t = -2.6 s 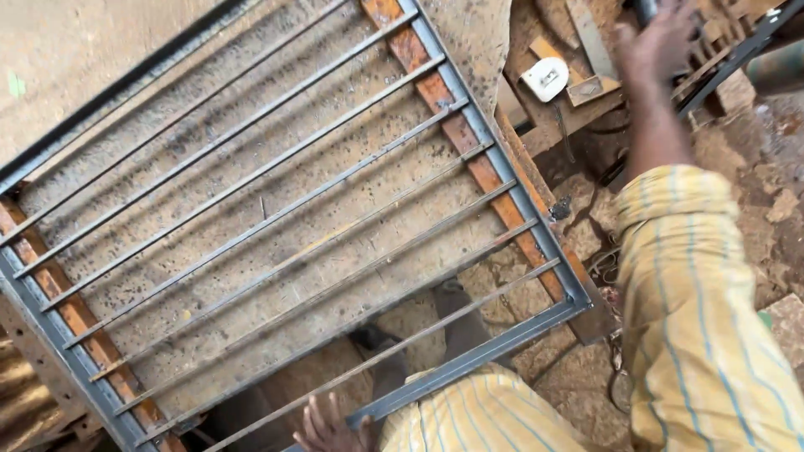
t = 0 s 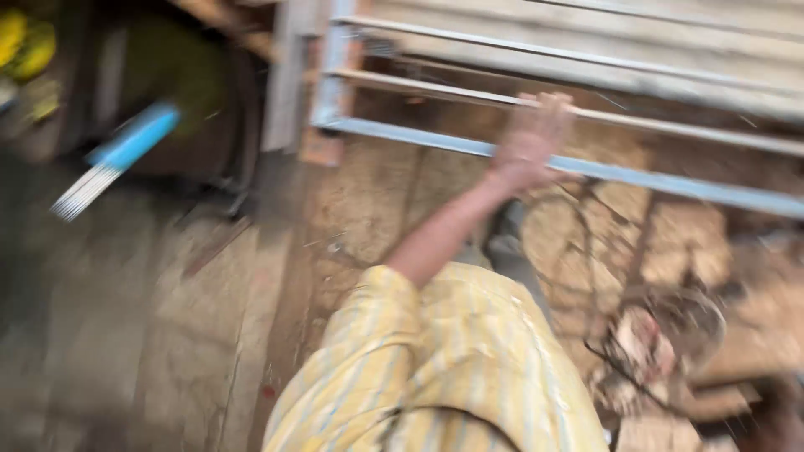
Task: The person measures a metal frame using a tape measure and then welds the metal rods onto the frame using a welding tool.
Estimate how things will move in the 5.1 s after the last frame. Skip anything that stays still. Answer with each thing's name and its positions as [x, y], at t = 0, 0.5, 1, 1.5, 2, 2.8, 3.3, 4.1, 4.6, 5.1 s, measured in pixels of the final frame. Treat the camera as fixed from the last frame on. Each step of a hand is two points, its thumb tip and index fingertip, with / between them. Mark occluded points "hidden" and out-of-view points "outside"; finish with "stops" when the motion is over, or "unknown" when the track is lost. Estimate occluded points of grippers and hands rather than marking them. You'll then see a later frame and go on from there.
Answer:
blue and black welding electrode holder: hidden [790, 375] [796, 383] [776, 353] [784, 354] [783, 360] [761, 343] [766, 342] [598, 232] [485, 197]
left hand: [576, 180]/[563, 106] [576, 183]/[566, 107] [576, 185]/[567, 108] [575, 184]/[566, 109] [574, 184]/[564, 109] [573, 185]/[564, 108] [572, 185]/[565, 108] [532, 175]/[527, 95] [523, 175]/[515, 93] [516, 163]/[512, 98]
right hand: [803, 378]/outside [750, 355]/[757, 364] [754, 359]/[755, 370] [733, 329]/[746, 348] [739, 335]/[755, 349] [737, 339]/[762, 359] [714, 326]/[749, 342] [723, 321]/[749, 333] [576, 246]/[582, 215] [460, 215]/[469, 202]

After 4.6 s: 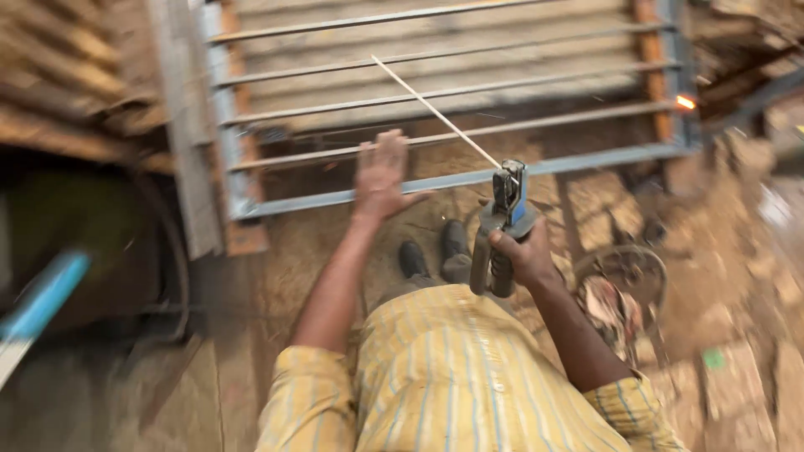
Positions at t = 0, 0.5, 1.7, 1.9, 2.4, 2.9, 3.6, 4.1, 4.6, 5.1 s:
blue and black welding electrode holder: [507, 220] [393, 235] [380, 219] [372, 221] [366, 228] [363, 236] [362, 236] [357, 239] [446, 194] outside
left hand: [435, 196]/[400, 134] [426, 188]/[400, 138] [404, 178]/[398, 139] [405, 178]/[399, 139] [409, 183]/[399, 139] [422, 191]/[401, 137] [427, 191]/[396, 135] [430, 199]/[395, 140] [432, 194]/[399, 138] [435, 191]/[400, 131]
right hand: [494, 238]/[491, 211] [394, 250]/[398, 236] [390, 230]/[398, 202] [387, 235]/[381, 216] [380, 251]/[375, 220] [373, 260]/[376, 235] [372, 264]/[375, 233] [369, 264]/[370, 235] [463, 212]/[456, 191] outside

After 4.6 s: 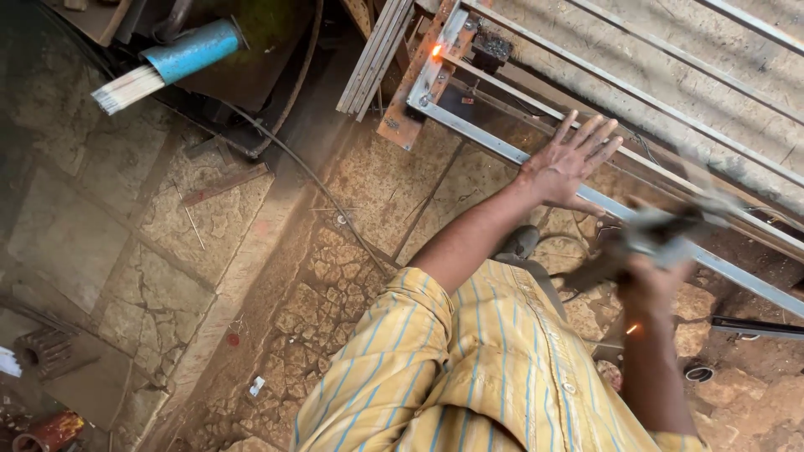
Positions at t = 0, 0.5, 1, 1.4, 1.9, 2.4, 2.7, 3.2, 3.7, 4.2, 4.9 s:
blue and black welding electrode holder: [653, 236] outside outside outside outside outside stops
left hand: [600, 213]/[615, 138] [607, 213]/[627, 132] [608, 214]/[625, 133] [613, 220]/[624, 137] [609, 216]/[613, 140] [624, 216]/[619, 139] outside outside outside outside [793, 6]/outside
right hand: [641, 260]/[638, 231] outside outside outside outside outside outside outside [755, 364]/[771, 347] [796, 361]/outside outside

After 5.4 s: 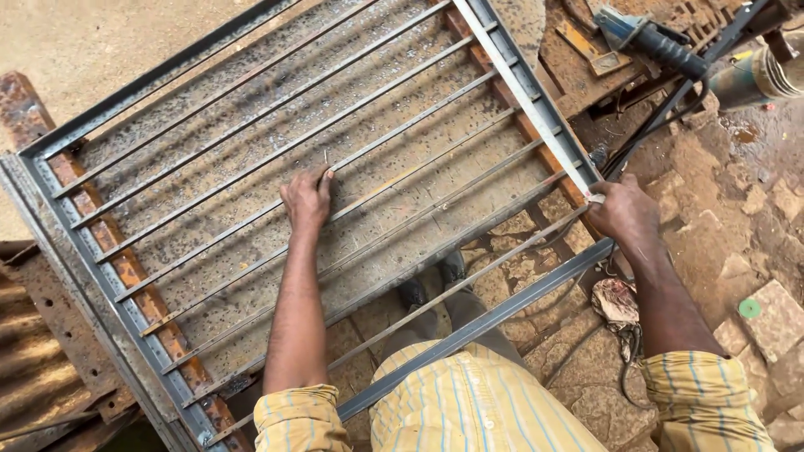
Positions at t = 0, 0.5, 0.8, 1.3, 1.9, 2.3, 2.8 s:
white and green tape measure: [599, 201] [599, 205] [595, 202] [599, 208] [702, 373] [692, 357] [688, 356]
right hand: [596, 208]/[595, 185] [601, 215]/[596, 192] [602, 213]/[591, 190] [594, 206]/[602, 198] [677, 376]/[682, 357] [679, 359]/[674, 343] [677, 359]/[669, 342]

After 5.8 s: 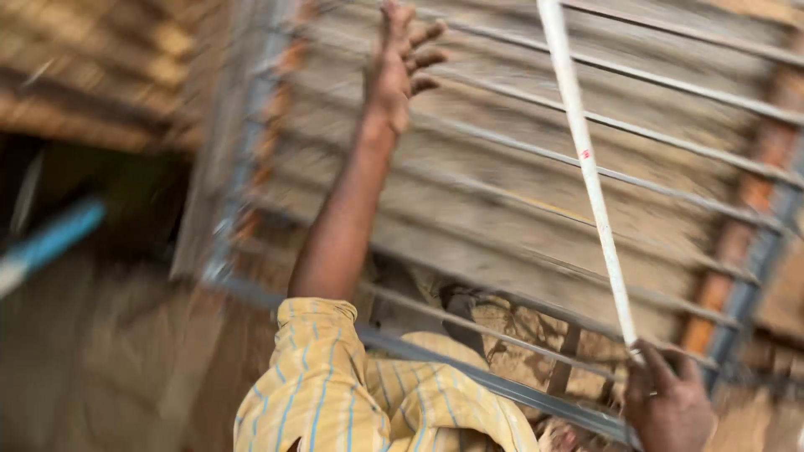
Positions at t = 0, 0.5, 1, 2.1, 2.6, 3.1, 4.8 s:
white and green tape measure: [644, 368] [474, 197] outside outside outside outside [303, 139]

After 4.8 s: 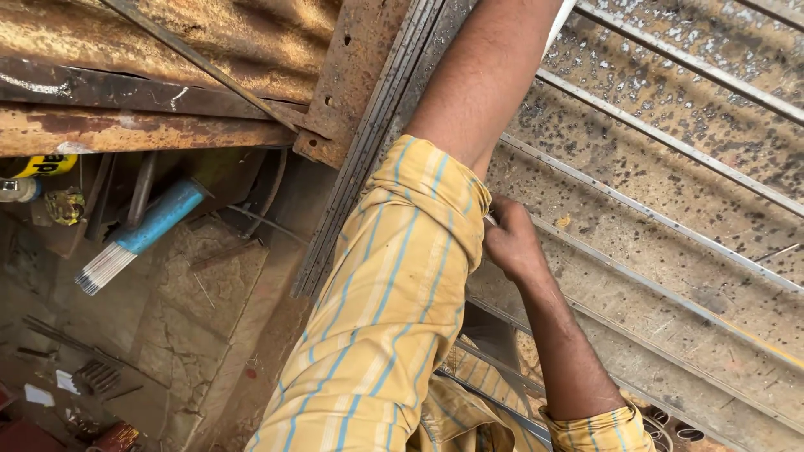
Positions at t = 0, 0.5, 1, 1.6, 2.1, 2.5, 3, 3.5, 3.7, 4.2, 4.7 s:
white and green tape measure: [490, 221] [520, 145] [562, 42] [548, 50] [545, 58] [786, 113] outside outside outside outside outside
right hand: [480, 219]/[474, 198] [575, 220]/[561, 195] [570, 63]/[546, 65] [565, 65]/[536, 69] [541, 75]/[532, 53] [780, 127]/[739, 125] outside outside outside outside outside

